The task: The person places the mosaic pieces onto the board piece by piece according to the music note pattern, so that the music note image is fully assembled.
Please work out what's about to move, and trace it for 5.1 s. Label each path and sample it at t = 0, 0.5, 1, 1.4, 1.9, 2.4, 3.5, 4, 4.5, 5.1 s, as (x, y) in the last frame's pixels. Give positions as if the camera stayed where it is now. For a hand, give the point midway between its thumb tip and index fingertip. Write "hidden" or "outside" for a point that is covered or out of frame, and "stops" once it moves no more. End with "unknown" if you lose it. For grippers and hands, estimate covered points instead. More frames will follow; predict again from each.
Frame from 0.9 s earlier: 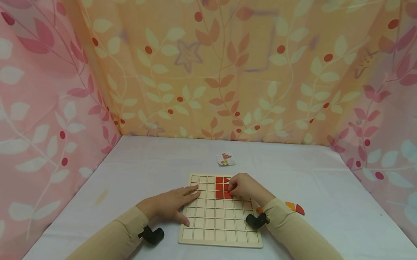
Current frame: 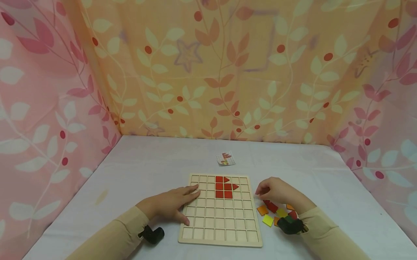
red square tile: (272, 207) (272, 207) (271, 207) (271, 207) (263, 198) (243, 191) (237, 195) stops
right hand: (257, 199) (271, 207) (272, 210) (272, 210) (263, 198) (244, 190) (238, 195) (246, 194) (263, 200) (264, 205)

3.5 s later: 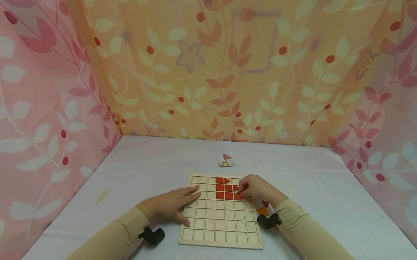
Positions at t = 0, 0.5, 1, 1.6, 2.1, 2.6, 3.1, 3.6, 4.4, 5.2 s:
red triangle tile: (265, 204) (265, 204) (265, 204) (265, 202) (260, 194) (248, 196) stops
right hand: (239, 196) (246, 195) (263, 202) (264, 206) (258, 195) (247, 195) (246, 197) (246, 199) (257, 202) (262, 214)

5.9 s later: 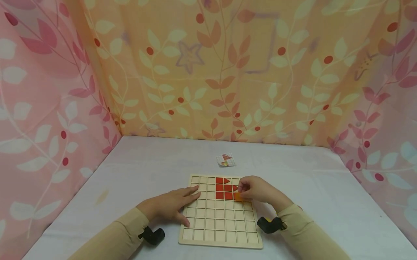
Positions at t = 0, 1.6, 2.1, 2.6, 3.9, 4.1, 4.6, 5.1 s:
orange square tile: (238, 196) (219, 204) stops
orange square tile: (278, 224) (278, 224) (278, 224) (278, 224) (279, 224) (278, 223) (253, 207) (229, 206)
right hand: (239, 196) (220, 203) (233, 198) (260, 201) (278, 225) (277, 222) (252, 207) (229, 204)

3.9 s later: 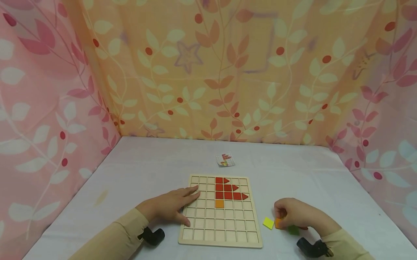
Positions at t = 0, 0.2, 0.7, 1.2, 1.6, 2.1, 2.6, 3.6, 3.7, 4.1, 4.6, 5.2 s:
orange square tile: (278, 223) (278, 222) (252, 207) (229, 206) (221, 209) (220, 213) stops
orange square tile: (290, 207) (290, 207) (290, 207) (290, 207) (290, 207) (290, 207) (290, 207) (290, 207) (290, 207) (290, 206) (286, 205) (248, 206)
right hand: (278, 224) (277, 222) (252, 206) (229, 204) (221, 207) (219, 212) (224, 208) (282, 203) (285, 204) (291, 209) (286, 205) (247, 205)

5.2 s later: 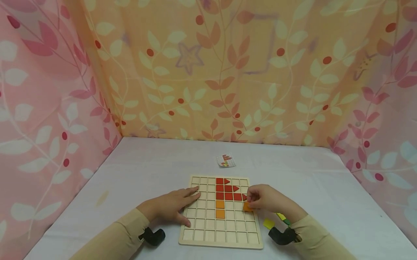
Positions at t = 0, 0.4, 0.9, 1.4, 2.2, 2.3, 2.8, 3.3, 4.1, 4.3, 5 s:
orange square tile: (248, 207) (227, 214) (221, 220) (220, 225) stops
red quarter-circle tile: (294, 217) (294, 217) (294, 217) (294, 217) hidden hidden hidden (293, 217) (293, 221) (291, 219) (266, 208)
right hand: (247, 206) (228, 212) (220, 219) (220, 223) (236, 216) (242, 214) (270, 214) (291, 219) (295, 223) (293, 222) (265, 211)

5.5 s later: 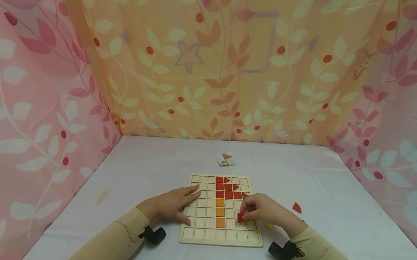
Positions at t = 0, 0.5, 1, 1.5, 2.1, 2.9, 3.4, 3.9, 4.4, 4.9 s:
red quarter-circle tile: (241, 217) (222, 231) stops
right hand: (240, 218) (223, 230) (219, 231) (216, 238) (216, 237) (233, 224) (274, 205) (297, 204) (295, 208) (293, 211)

